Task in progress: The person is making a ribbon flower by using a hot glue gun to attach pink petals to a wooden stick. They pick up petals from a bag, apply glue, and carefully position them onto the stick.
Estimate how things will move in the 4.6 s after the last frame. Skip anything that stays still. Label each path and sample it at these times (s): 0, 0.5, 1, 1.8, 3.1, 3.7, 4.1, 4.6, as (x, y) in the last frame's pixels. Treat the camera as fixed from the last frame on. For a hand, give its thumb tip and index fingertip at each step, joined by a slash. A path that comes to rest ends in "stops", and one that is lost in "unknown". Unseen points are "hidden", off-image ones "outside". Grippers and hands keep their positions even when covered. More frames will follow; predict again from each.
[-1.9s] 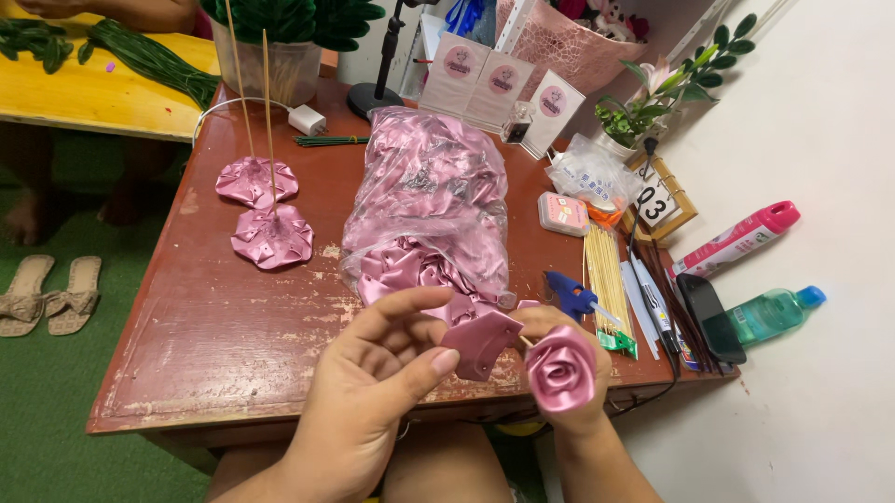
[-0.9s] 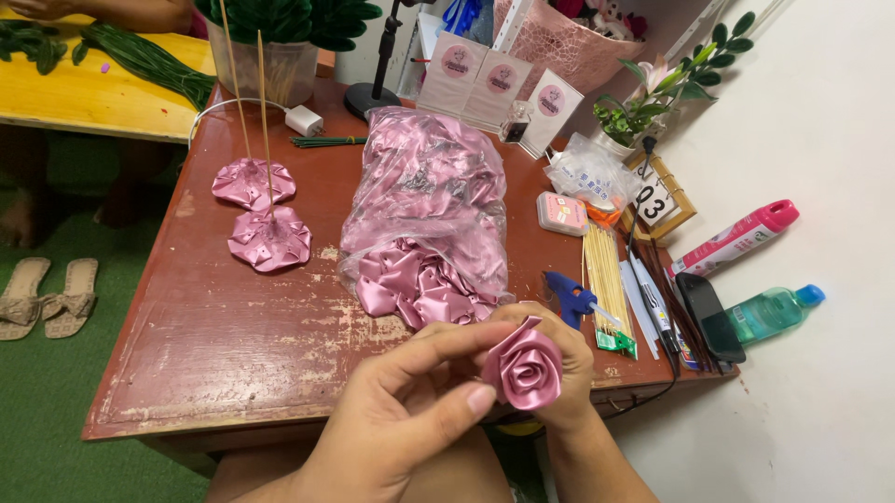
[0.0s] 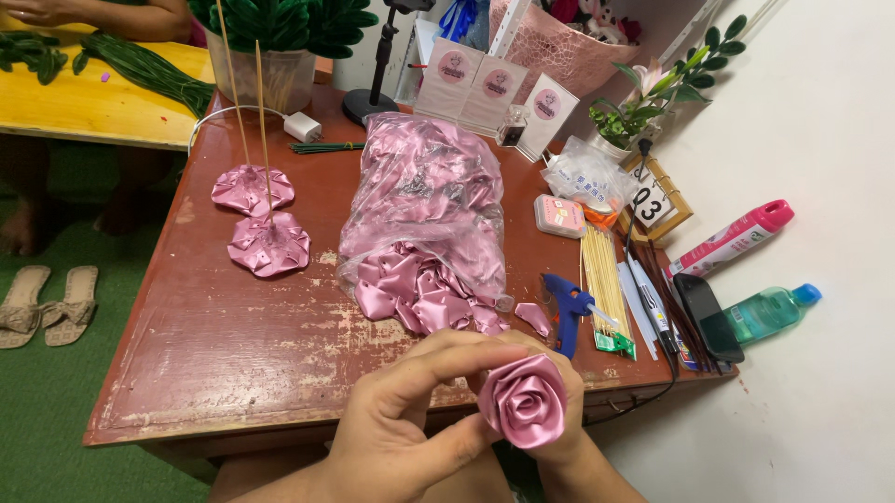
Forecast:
pink ribbon rose on wooden stick: (529, 405) (523, 426) (532, 432) (496, 293) (779, 265) (669, 274) (608, 279) (657, 260)
pink satin petal: (498, 388) (482, 412) (492, 419) (492, 343) (180, 312) (176, 311) (217, 320) (217, 320)
left hand: (500, 422)/(513, 352) (501, 442)/(507, 358) (503, 440)/(508, 350) (459, 347)/(471, 338) (150, 322)/(155, 314) (141, 329)/(152, 317) (345, 374)/(354, 321) (358, 461)/(362, 472)

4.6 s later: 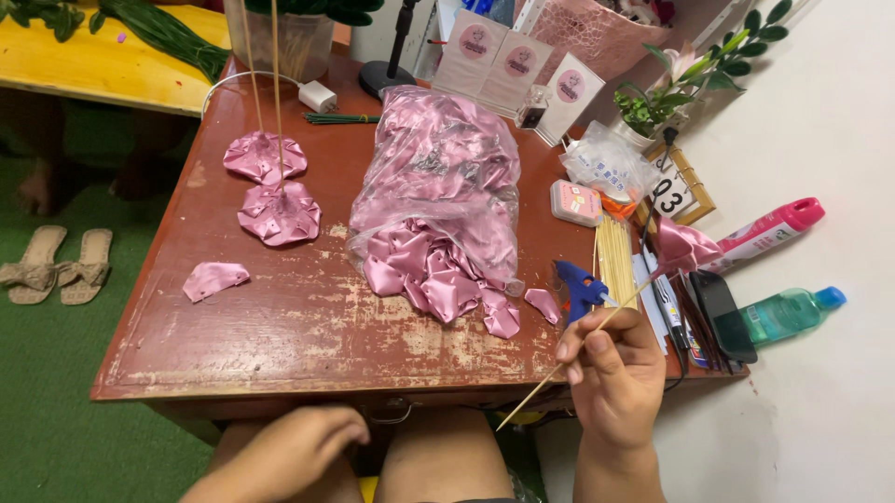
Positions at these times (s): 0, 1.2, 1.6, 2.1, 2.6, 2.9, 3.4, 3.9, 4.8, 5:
pink ribbon rose on wooden stick: (684, 247) (536, 269) (448, 355) (458, 382) (465, 359) (447, 372) (407, 374) (462, 406) (417, 330) (397, 279)
right hand: (594, 338)/(587, 329) (482, 352)/(477, 344) (422, 399)/(415, 391) (430, 409)/(438, 408) (426, 413)/(427, 412) (421, 420)/(416, 418) (411, 435)/(412, 433) (421, 429)/(422, 417) (419, 395)/(415, 378) (479, 301)/(476, 281)

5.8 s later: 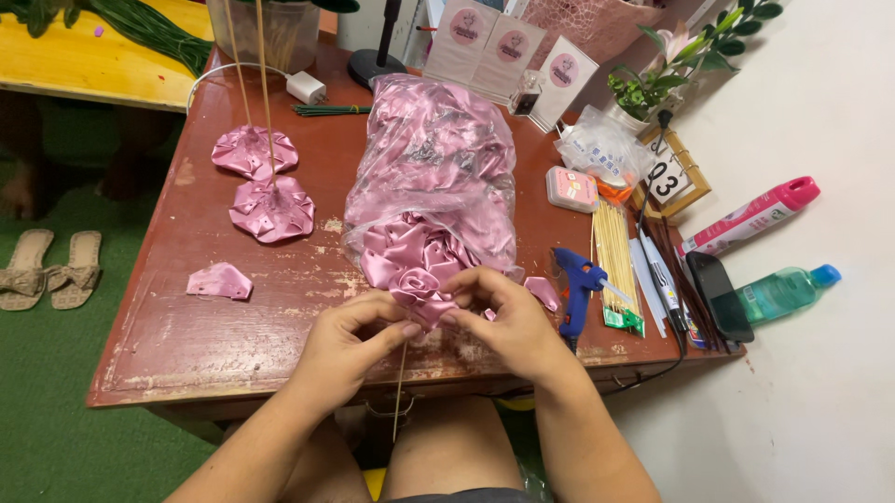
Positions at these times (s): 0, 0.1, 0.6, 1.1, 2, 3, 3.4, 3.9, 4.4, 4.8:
pink ribbon rose on wooden stick: (413, 286) (405, 282) (377, 271) (369, 272) (373, 271) (367, 271) (406, 266) (468, 291) (676, 286) (576, 321)
pink satin petal: (441, 303) (437, 305) (407, 298) (404, 295) (404, 292) (400, 288) (440, 294) (421, 278) (430, 308) (485, 327)
blue hot glue gun: (579, 281) (579, 281) (580, 280) (516, 339) (475, 352) (580, 285) (599, 304) stops
left hand: (419, 328)/(416, 323) (411, 324)/(411, 320) (394, 315)/(396, 311) (389, 312)/(394, 308) (391, 315)/(396, 311) (389, 310)/(393, 305) (425, 317)/(432, 300) (406, 343)/(414, 306) (404, 329)/(398, 295) (472, 365)/(474, 286)
right hand: (444, 316)/(444, 283) (457, 318)/(465, 281) (564, 305)/(590, 293) (500, 355)/(513, 323) (453, 366)/(458, 354) (563, 288)/(575, 286) (493, 363)/(483, 346) (473, 370)/(468, 353) (552, 293)/(563, 280) (513, 314)/(511, 303)

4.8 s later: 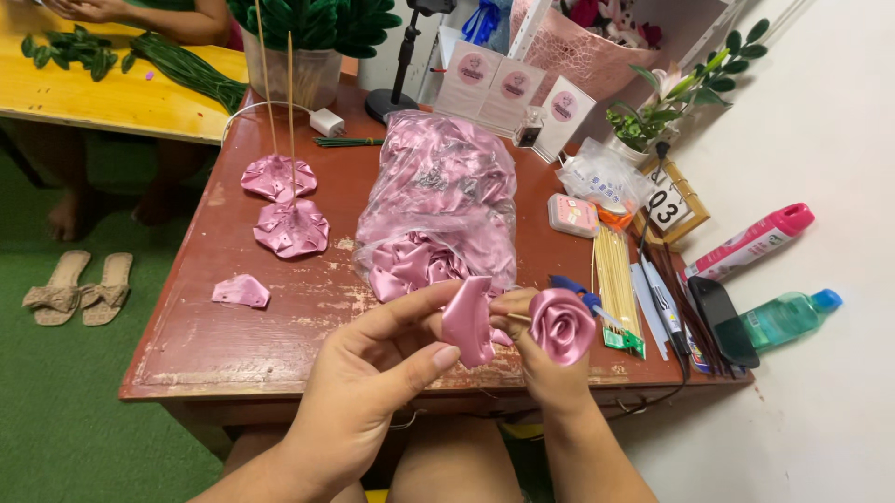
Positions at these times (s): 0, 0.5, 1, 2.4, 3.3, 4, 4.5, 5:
pink ribbon rose on wooden stick: (561, 327) (532, 356) (513, 366) (472, 379) (456, 355) (447, 339) (444, 340) (436, 299)
pink satin petal: (468, 321) (490, 347) (482, 363) (440, 377) hidden hidden hidden hidden
left hand: (456, 354)/(460, 287) (476, 389)/(492, 314) (480, 409)/(496, 332) (454, 410)/(468, 352) (457, 370)/(436, 287) (450, 359)/(431, 304) (444, 357)/(427, 301) (440, 339)/(406, 267)
right hand: (503, 320)/(501, 310) (486, 346)/(488, 324) (478, 351)/(480, 331) (455, 418)/(464, 403) (422, 418)/(427, 421) (415, 414)/(422, 420) (409, 418)/(419, 422) (420, 408)/(423, 403)

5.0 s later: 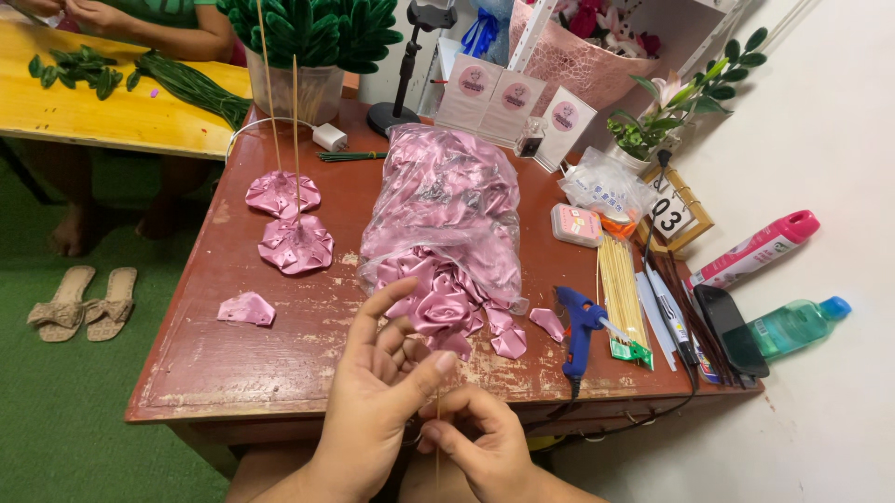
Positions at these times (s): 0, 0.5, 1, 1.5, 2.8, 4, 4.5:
pink ribbon rose on wooden stick: (443, 314) (460, 306) (445, 338) (426, 326) (423, 313) (402, 302) (405, 306)
blue hot glue gun: (580, 320) (580, 320) (580, 320) (580, 320) (580, 320) (551, 356) (501, 362)
left hand: (449, 359)/(414, 284) (410, 334)/(426, 318) (456, 363)/(455, 359) (443, 356)/(451, 339) (423, 348)/(423, 356) (406, 342)/(411, 340) (409, 345)/(416, 349)
right hand: (428, 427)/(431, 421) (438, 417)/(437, 409) (429, 429)/(430, 426) (420, 422)/(428, 425) (444, 329)/(440, 313) (536, 369)/(543, 353) (490, 378)/(492, 362)

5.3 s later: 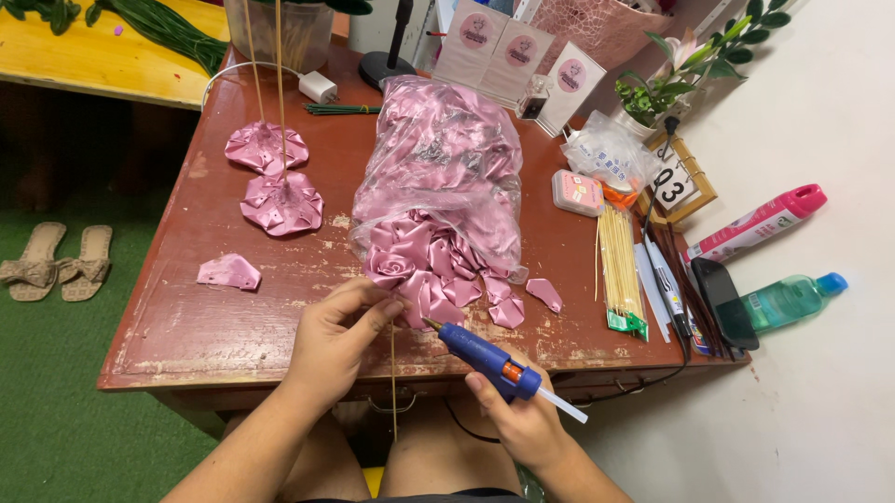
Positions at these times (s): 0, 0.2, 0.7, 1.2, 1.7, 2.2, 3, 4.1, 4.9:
pink ribbon rose on wooden stick: (390, 265) (387, 261) (388, 263) (405, 262) (493, 307) (589, 337) (532, 374) (494, 363) (474, 349)
pink satin petal: (421, 298) (422, 298) (422, 295) (446, 285) (467, 289) (492, 338) (496, 366) (457, 360) hidden
blue hot glue gun: (488, 362) (478, 366) (589, 282) (609, 298) stops
left hand: (398, 307)/(404, 307) (394, 305)/(400, 296) (396, 300)/(400, 303) (420, 296)/(429, 287) (454, 346)/(462, 314) (472, 379)/(458, 277) (494, 414)/(508, 338) (490, 410)/(478, 309) (484, 381)/(462, 289)
right hand: (472, 376)/(473, 360) (465, 379)/(461, 365) (578, 285)/(594, 282) (486, 367)/(472, 349) (473, 377)/(472, 373) (531, 325)/(542, 316) (511, 352)/(520, 333) (488, 406)/(491, 377) (462, 407)/(463, 393)

